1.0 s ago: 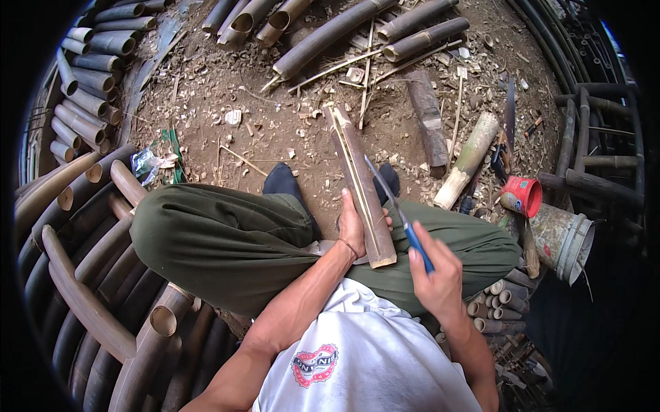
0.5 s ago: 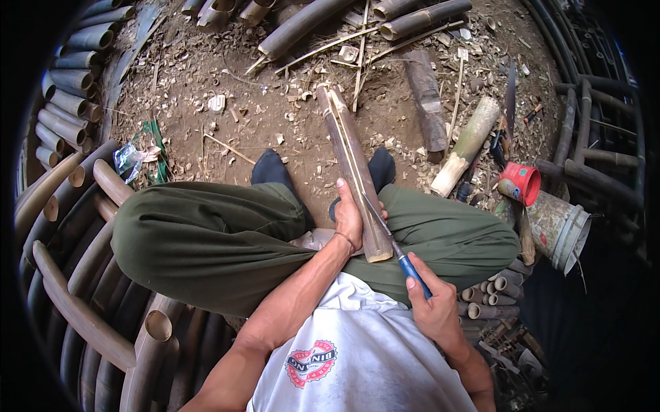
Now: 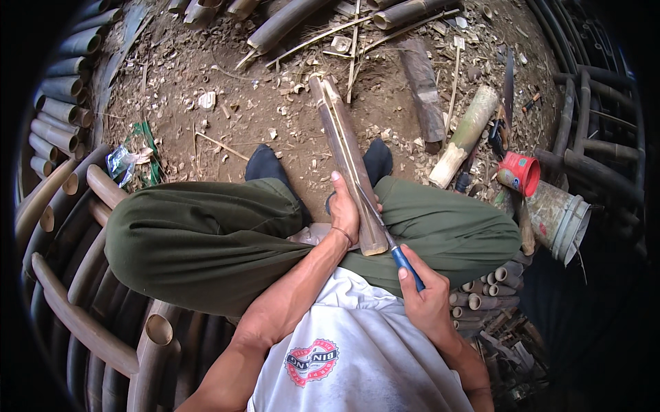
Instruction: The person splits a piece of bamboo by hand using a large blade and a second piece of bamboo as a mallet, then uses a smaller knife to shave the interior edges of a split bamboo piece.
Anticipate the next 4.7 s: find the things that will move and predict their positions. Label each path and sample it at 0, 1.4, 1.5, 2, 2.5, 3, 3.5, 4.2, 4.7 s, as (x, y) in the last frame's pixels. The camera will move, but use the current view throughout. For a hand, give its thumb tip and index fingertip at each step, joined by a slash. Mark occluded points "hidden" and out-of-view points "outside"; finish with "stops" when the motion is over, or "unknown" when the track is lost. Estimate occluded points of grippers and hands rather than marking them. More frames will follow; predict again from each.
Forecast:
slotted brown bamboo tube: (349, 165) (346, 156) (343, 158) (340, 151) (347, 151) (364, 142) (358, 157) (349, 158) (355, 158)
blue-handled knife: (392, 243) (348, 115) (340, 109) (350, 150) (372, 71) (361, 52) (396, 200) (365, 149) (392, 121)
left hand: (329, 173)/(366, 188) (331, 160)/(357, 177) (329, 161)/(353, 177) (331, 158)/(352, 173) (340, 162)/(346, 170) (300, 126)/(333, 126) (348, 168)/(377, 181) (345, 171)/(363, 183) (342, 168)/(369, 186)
right hand: (403, 271)/(405, 250) (359, 133)/(362, 121) (350, 127)/(354, 115) (354, 171)/(359, 142) (378, 93)/(371, 77) (375, 158)/(365, 104) (403, 235)/(407, 209) (374, 177)/(375, 156) (399, 159)/(406, 136)

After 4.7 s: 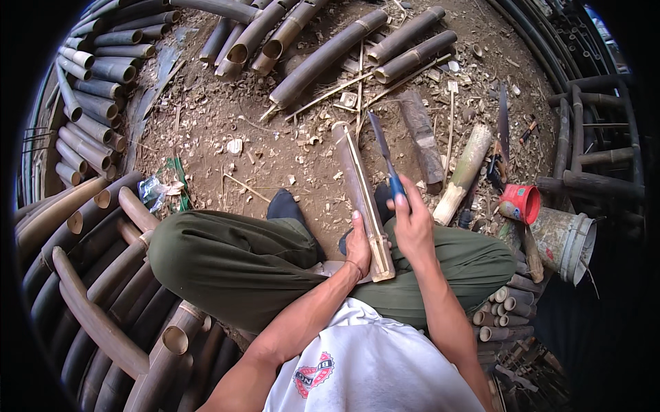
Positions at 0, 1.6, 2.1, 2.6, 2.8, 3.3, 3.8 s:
blue-handled knife: (390, 167) (387, 216) (377, 191) (372, 151) (403, 175) (378, 218) (358, 156)
left hand: (351, 210)/(376, 226) (366, 214)/(368, 224) (361, 213)/(365, 221) (351, 211)/(375, 225) stops
right hand: (397, 199)/(404, 179) (392, 240)/(394, 221) (382, 211)/(384, 196) (383, 171)/(384, 159) (410, 207)/(412, 189) (388, 240)/(387, 223) (365, 169)/(365, 158)

